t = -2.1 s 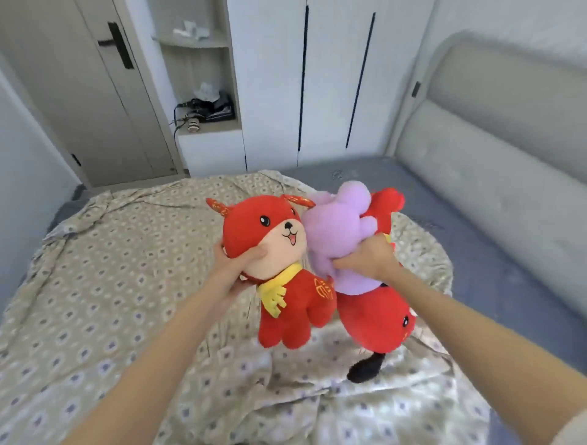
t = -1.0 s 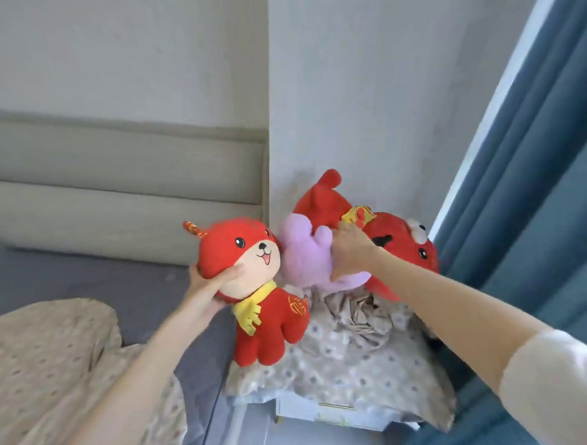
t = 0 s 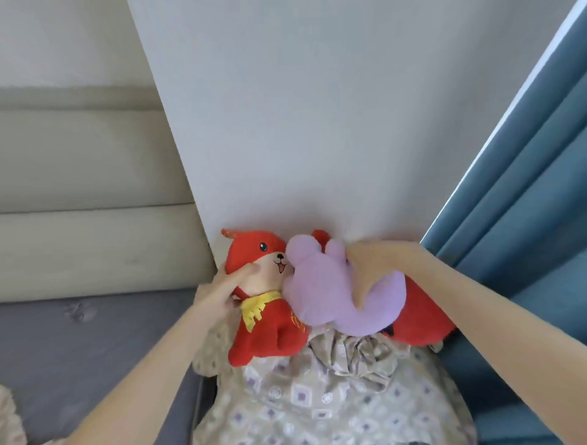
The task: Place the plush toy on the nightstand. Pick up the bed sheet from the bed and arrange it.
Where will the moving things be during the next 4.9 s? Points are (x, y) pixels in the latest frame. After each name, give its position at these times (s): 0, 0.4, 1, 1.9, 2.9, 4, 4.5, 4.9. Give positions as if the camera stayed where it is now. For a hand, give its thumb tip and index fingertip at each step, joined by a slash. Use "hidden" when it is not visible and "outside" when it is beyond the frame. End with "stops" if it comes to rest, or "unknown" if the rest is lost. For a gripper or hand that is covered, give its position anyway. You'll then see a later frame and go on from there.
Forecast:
red deer plush with yellow scarf: (263, 298) (272, 305) (277, 318) (270, 318) (270, 318) hidden hidden hidden
purple plush toy: (338, 289) (342, 267) (337, 269) (309, 263) (323, 281) hidden hidden hidden
left hand: (262, 266)/(248, 261) (268, 278)/(251, 246) (285, 309)/(280, 273) (284, 273)/(281, 245) (168, 307)/(169, 282) unknown
right hand: (351, 297)/(345, 274) (339, 277)/(334, 248) (340, 265)/(341, 257) (324, 261)/(313, 247) (237, 242)/(218, 247) outside outside outside

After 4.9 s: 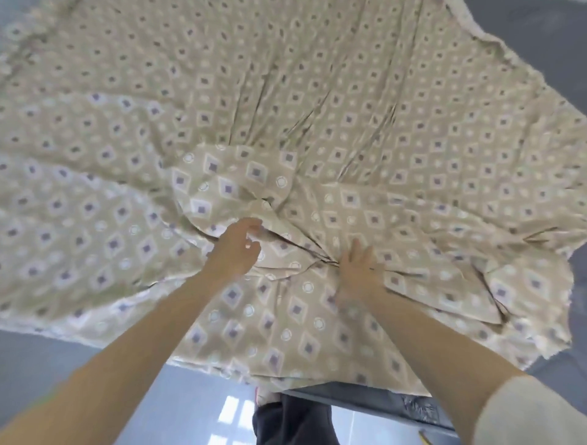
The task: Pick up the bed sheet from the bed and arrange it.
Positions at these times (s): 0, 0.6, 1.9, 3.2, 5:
beige patterned bed sheet: (284, 184) (298, 165) hidden hidden hidden
left hand: (253, 241)/(260, 220) (286, 241)/(291, 210) unknown
right hand: (333, 298)/(348, 245) (372, 259)/(370, 266) unknown

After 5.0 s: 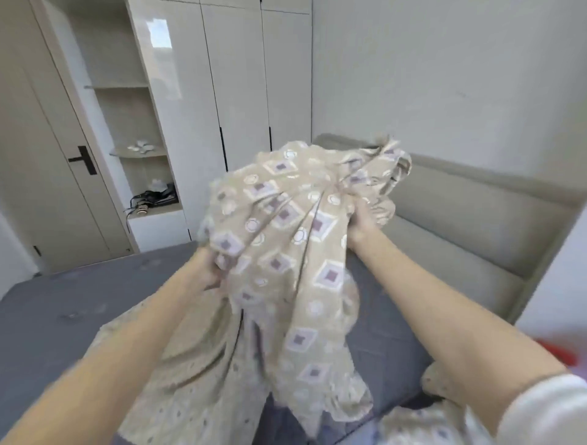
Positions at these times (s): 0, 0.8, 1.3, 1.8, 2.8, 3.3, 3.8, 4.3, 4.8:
beige patterned bed sheet: (275, 275) (290, 306) (301, 268) (307, 259) (310, 251) (373, 216) outside outside outside
left hand: (233, 241)/(239, 246) (313, 221)/(327, 219) (289, 275)/(269, 226) (257, 272)/(261, 267) (305, 208)/(303, 208) (406, 171)/(414, 163) outside outside outside
right hand: (331, 199)/(319, 194) (296, 258)/(307, 252) (349, 193)/(336, 195) (358, 189)/(337, 193) (300, 239)/(309, 233) (401, 186)/(393, 189) outside outside outside

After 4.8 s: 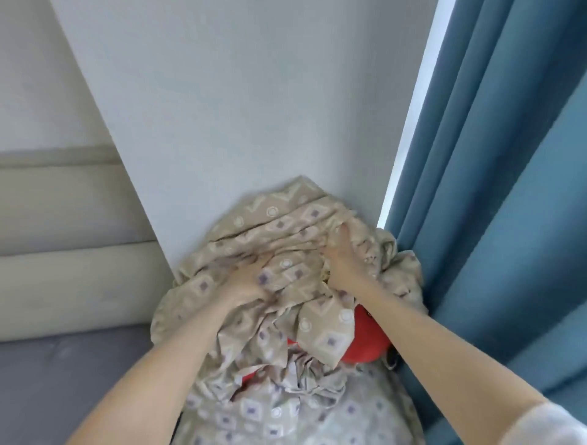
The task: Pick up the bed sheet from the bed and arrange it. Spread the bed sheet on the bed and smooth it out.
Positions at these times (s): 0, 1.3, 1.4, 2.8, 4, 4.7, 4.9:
beige patterned bed sheet: (289, 275) (283, 404) (283, 404) (295, 274) hidden hidden hidden
left hand: (275, 301)/(271, 250) outside outside (273, 257)/(246, 214) outside unknown
right hand: (340, 277)/(316, 245) (151, 355)/(123, 315) (90, 439)/(51, 389) (309, 246)/(335, 201) unknown

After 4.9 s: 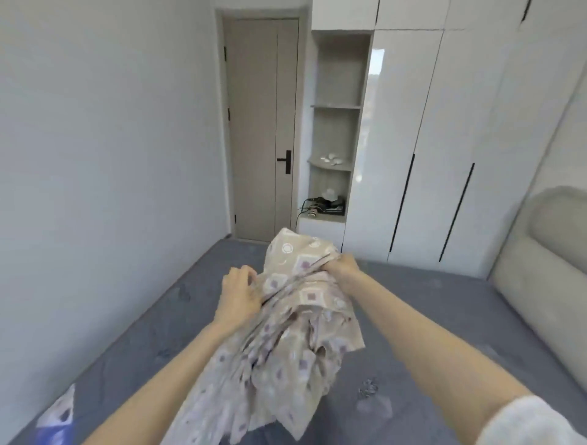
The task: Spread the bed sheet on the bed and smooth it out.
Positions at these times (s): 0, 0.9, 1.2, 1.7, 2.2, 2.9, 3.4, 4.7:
beige patterned bed sheet: (284, 335) (294, 302) (292, 295) (306, 272) (299, 269) (312, 273) (290, 271) (287, 299)
left hand: (264, 294)/(258, 284) (289, 228)/(289, 234) (293, 235)/(285, 234) (296, 243)/(284, 244) (302, 202)/(301, 203) (287, 245)/(287, 249) (304, 178)/(307, 179) (254, 243)/(256, 247)
right hand: (318, 268)/(324, 265) (300, 268)/(297, 256) (323, 251)/(320, 258) (341, 206)/(342, 212) (333, 226)/(329, 213) (351, 193)/(339, 193) (326, 229)/(332, 230) (343, 248)/(337, 251)

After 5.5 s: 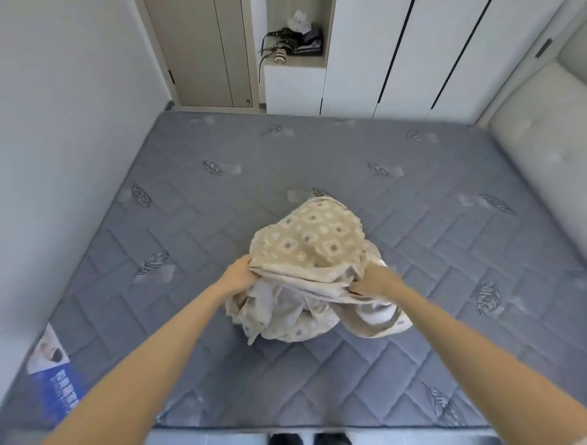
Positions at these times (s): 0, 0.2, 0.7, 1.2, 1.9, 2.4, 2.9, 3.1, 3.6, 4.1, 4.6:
beige patterned bed sheet: (310, 271) (311, 266) (315, 266) (315, 276) outside (278, 31) (255, 141) (257, 204) (250, 424) outside outside
left hand: (258, 271)/(260, 272) (279, 266)/(272, 237) (296, 267)/(283, 224) (299, 262)/(293, 259) outside outside (138, 101)/(164, 97) (139, 214)/(159, 201) outside outside outside
right hand: (353, 284)/(369, 291) (347, 260)/(356, 265) (327, 262)/(352, 242) (326, 265)/(333, 267) outside outside (354, 98)/(379, 112) (342, 207)/(377, 213) outside outside outside

